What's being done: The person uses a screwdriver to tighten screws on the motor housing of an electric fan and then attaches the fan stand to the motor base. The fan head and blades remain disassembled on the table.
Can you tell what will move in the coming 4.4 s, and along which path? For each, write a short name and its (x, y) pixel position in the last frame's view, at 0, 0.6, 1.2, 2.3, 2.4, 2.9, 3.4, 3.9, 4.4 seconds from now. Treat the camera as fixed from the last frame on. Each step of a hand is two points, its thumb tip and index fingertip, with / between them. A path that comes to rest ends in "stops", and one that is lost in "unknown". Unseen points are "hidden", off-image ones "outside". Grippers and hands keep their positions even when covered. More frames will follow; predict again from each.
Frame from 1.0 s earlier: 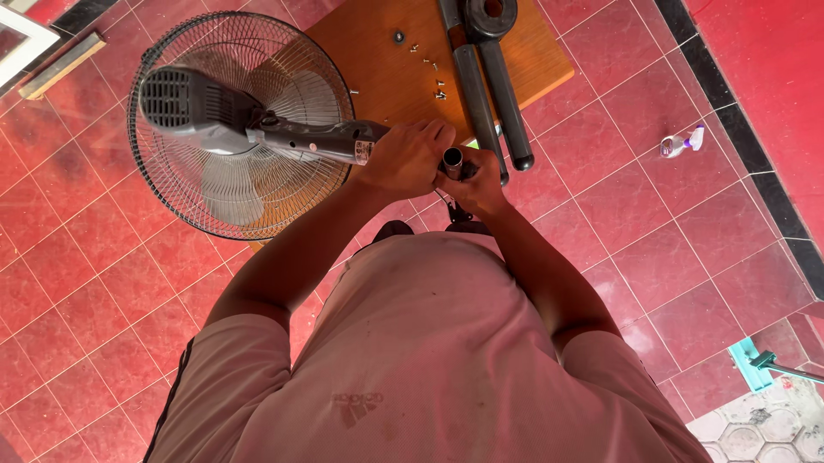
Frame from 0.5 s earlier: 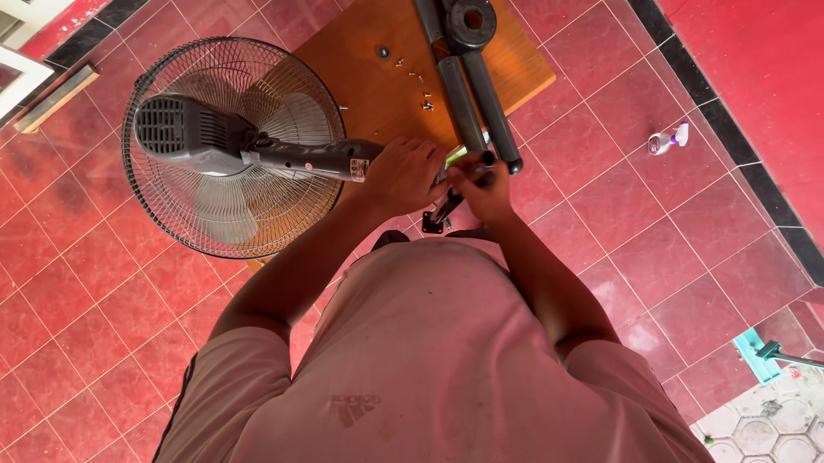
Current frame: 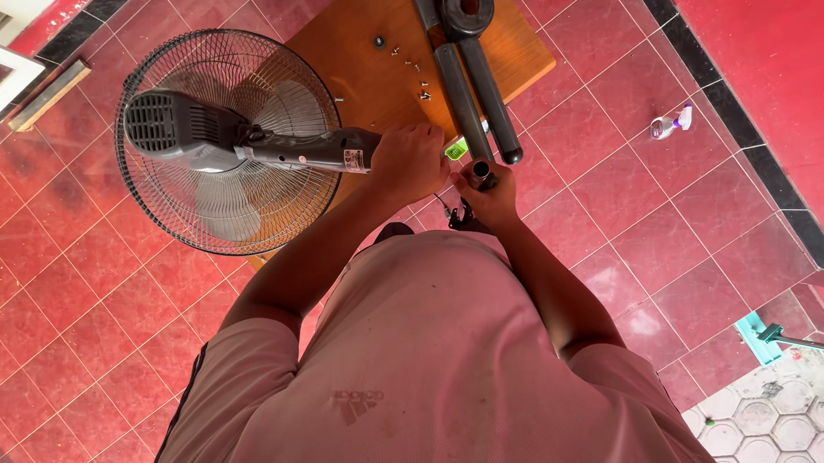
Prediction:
black and chrome fan stand pole: (478, 181) (482, 197) (525, 234) (617, 337) (618, 325) (602, 261) (582, 216) (598, 201) (579, 194)
left hand: (443, 163)/(434, 149) (443, 181)/(441, 147) (543, 244)/(532, 226) (540, 336)/(552, 326) (526, 320)/(533, 309) (491, 224)/(490, 218) (397, 217)/(413, 175) (406, 171)/(425, 156) (404, 170)/(422, 157)
right hand: (455, 177)/(463, 182) (456, 189)/(463, 191) (499, 242)/(506, 231) (609, 347)/(600, 327) (611, 332)/(603, 308) (600, 263)/(559, 235) (588, 231)/(542, 199) (601, 207)/(552, 176) (569, 198)/(522, 173)

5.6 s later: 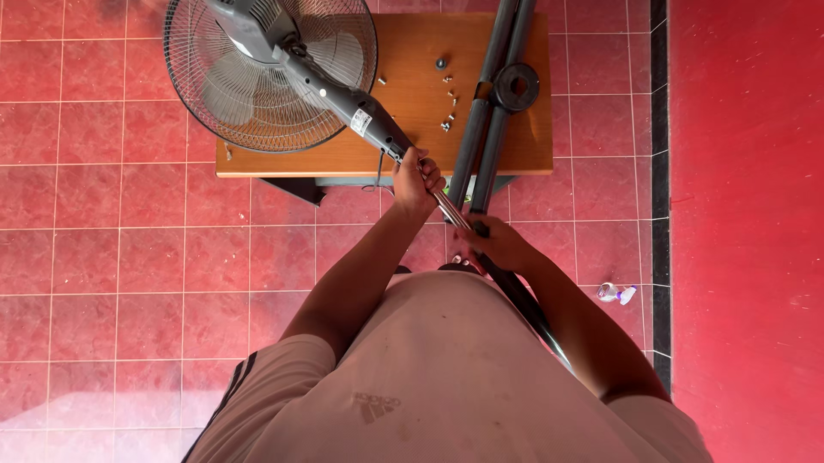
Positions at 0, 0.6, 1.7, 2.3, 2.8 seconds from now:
black and chrome fan stand pole: (492, 261) (504, 252) (474, 246) stops
left hand: (423, 151)/(419, 161) (394, 134)/(410, 135) (382, 135)/(400, 147) stops
right hand: (459, 233)/(460, 240) (468, 232)/(473, 238) (436, 219)/(456, 222) stops

